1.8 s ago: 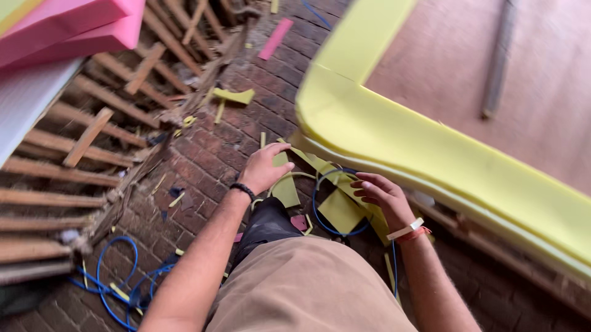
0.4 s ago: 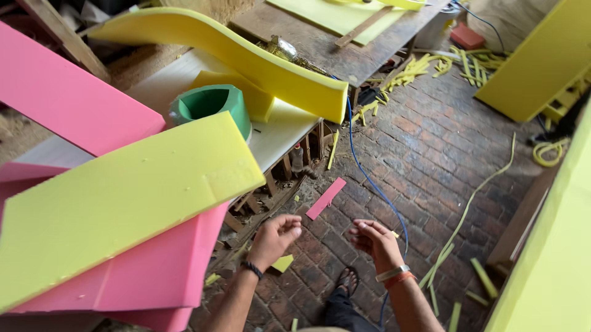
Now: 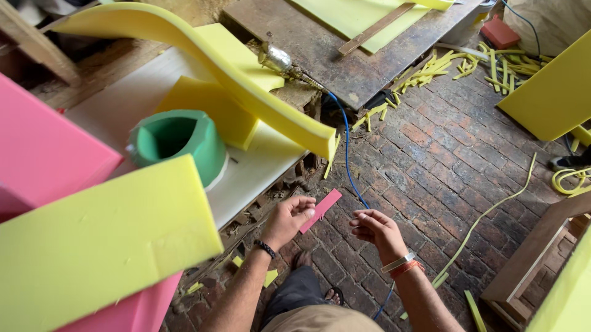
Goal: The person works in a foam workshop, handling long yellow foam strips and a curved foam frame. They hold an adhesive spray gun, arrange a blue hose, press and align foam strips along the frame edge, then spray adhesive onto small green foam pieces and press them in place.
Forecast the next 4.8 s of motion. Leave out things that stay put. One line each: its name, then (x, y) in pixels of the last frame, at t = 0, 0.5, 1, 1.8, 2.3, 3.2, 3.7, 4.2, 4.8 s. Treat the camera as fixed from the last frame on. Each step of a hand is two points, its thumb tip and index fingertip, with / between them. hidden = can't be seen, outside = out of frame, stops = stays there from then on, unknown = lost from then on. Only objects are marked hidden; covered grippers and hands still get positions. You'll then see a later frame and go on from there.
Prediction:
long curved yellow foam slab: (208, 63) (208, 63) (236, 82) (222, 104) (260, 99) stops
left hand: (312, 211)/(313, 202) (337, 111)/(336, 101) (309, 106)/(300, 102) (269, 153)/(251, 154) (304, 81)/(298, 80) (364, 82)/(361, 81) (404, 41)/(401, 39) (466, 13)/(466, 12) outside/(521, 1)
right hand: (364, 216)/(357, 215) (384, 147)/(378, 149) (344, 97)/(340, 102) (340, 91)/(336, 96) (377, 85)/(373, 87) outside outside (576, 11)/(574, 13) (563, 6)/(572, 9)

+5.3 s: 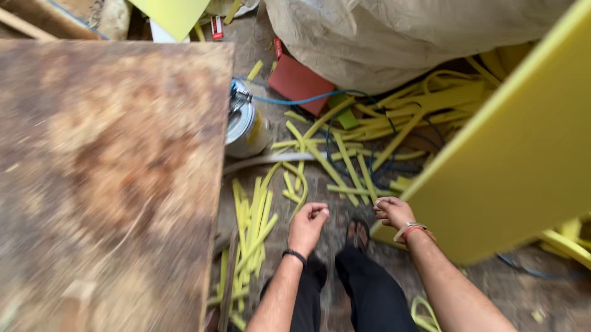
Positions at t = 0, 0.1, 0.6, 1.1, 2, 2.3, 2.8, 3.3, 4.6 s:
small green foam piece: (344, 111) (344, 111) (342, 114) (386, 131) outside outside outside outside outside
left hand: (328, 208)/(327, 203) (327, 187)/(327, 184) (324, 147)/(324, 140) (338, 245)/(336, 237) outside outside outside outside outside
right hand: (378, 202)/(376, 201) (364, 174)/(362, 175) (353, 107)/(351, 110) (406, 158)/(418, 147) outside outside outside outside outside

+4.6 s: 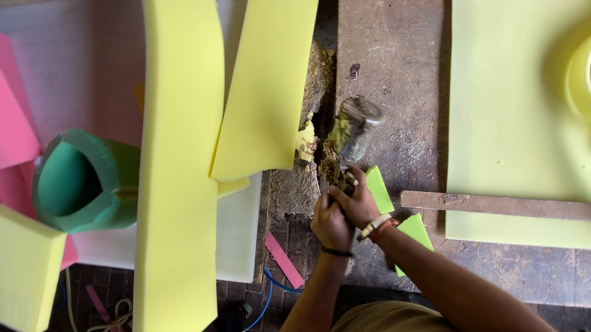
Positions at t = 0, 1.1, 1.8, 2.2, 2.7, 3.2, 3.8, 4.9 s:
metal adhesive spray gun with blue hose: (353, 143) (418, 160) (428, 170) (460, 184) (449, 192) (483, 202) (482, 192) (480, 183)
small green foam piece: (378, 188) (378, 188) (384, 192) (382, 196) (383, 201) (393, 211) (407, 203) (384, 202)
left hand: (350, 199)/(343, 196) (336, 189)/(339, 174) (374, 189)/(368, 188) (360, 193)/(360, 194) (375, 203)/(370, 204) (367, 203)/(377, 200) (399, 205)/(406, 198) (380, 193)/(386, 193)
right hand: (331, 190)/(350, 168) (415, 201)/(408, 176) (426, 217)/(432, 181) (443, 231)/(438, 217) (440, 237)/(436, 219) (458, 248)/(442, 219) (461, 240)/(447, 220) (448, 229)/(437, 207)

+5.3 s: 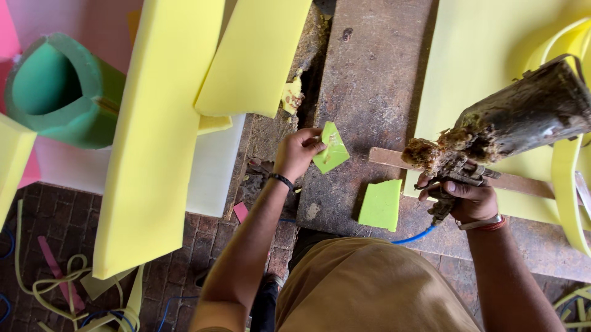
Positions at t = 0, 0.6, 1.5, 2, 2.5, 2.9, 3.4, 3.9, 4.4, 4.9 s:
metal adhesive spray gun with blue hose: (489, 134) (532, 146) (490, 136) (485, 132) (483, 132) (454, 139) (472, 134) (530, 145) outside outside
small green foam piece: (330, 148) (371, 162) (396, 166) (403, 159) (393, 152) (385, 154) (394, 159) (376, 160) (386, 172) (467, 233)
left hand: (323, 143)/(323, 134) (356, 155)/(361, 140) (378, 157)/(390, 149) (384, 153)/(386, 141) (368, 150)/(369, 139) (373, 153)/(373, 146) (383, 156)/(382, 152) (358, 160)/(354, 154) (359, 167)/(361, 152) (408, 203)/(422, 188)
right hand: (448, 183)/(439, 157) (481, 208)/(458, 175) (437, 188)/(433, 172) (427, 179)/(431, 164) (426, 182)/(422, 163) (410, 186)/(413, 176) (423, 176)/(428, 160) (467, 196)/(448, 172) (524, 238)/(515, 198) (570, 322)/(556, 280)

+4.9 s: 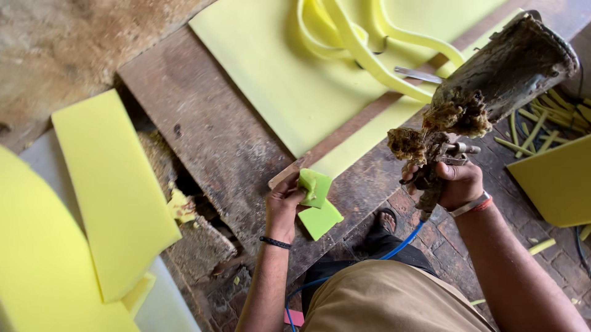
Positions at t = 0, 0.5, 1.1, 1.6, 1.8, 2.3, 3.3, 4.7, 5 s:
metal adhesive spray gun with blue hose: (476, 101) outside outside (469, 93) (438, 98) (396, 74) (303, 66) (161, 150) (166, 149)
small green foam piece: (314, 187) (501, 193) outside hidden hidden hidden hidden hidden hidden
small green foam piece: (320, 219) (320, 219) (320, 219) (298, 198) (294, 197) (295, 186) (273, 183) (226, 297) (220, 296)
left hand: (304, 189)/(303, 171) (440, 195)/(445, 185) (507, 161)/(502, 153) (325, 197)/(299, 198) (327, 199)/(291, 197) (294, 193)/(260, 179) (270, 186)/(257, 185) (225, 309)/(213, 312) (219, 308)/(209, 309)
right hand: (443, 164)/(418, 145) outside/(590, 188) outside (469, 156)/(448, 147) (448, 164)/(416, 151) (408, 149)/(369, 132) (336, 124)/(312, 122) (202, 187)/(184, 163) (204, 184)/(189, 157)

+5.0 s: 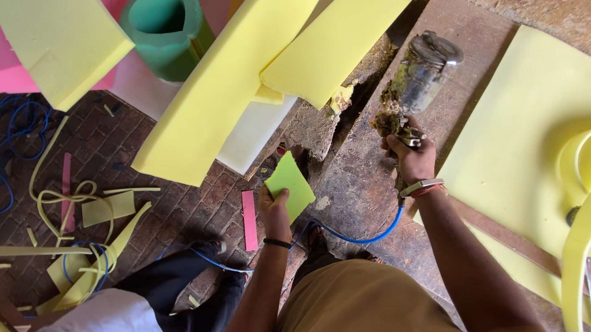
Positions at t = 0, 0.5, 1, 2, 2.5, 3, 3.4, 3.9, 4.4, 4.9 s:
metal adhesive spray gun with blue hose: (414, 92) (501, 141) outside (528, 180) (496, 181) (508, 178) (502, 176) (491, 170) (492, 163) (428, 144)
small green foam piece: (290, 186) (328, 185) (368, 199) (450, 199) (425, 196) (430, 196) (433, 187) (426, 189) (419, 193) (388, 179)
left hand: (285, 190)/(281, 182) (317, 182)/(316, 174) (351, 191)/(351, 181) (425, 192)/(433, 183) (409, 187)/(409, 179) (408, 193)/(407, 183) (409, 193)/(408, 184) (403, 190)/(403, 179) (402, 188)/(405, 171) (388, 181)/(376, 158)
right hand: (391, 137)/(409, 114) (462, 201)/(444, 177) (590, 266)/(568, 224) (469, 228)/(470, 218) (445, 226)/(449, 216) (448, 222)/(454, 205) (446, 219)/(455, 203) (440, 215)/(452, 197) (438, 206)/(444, 192) (396, 196)/(399, 184)

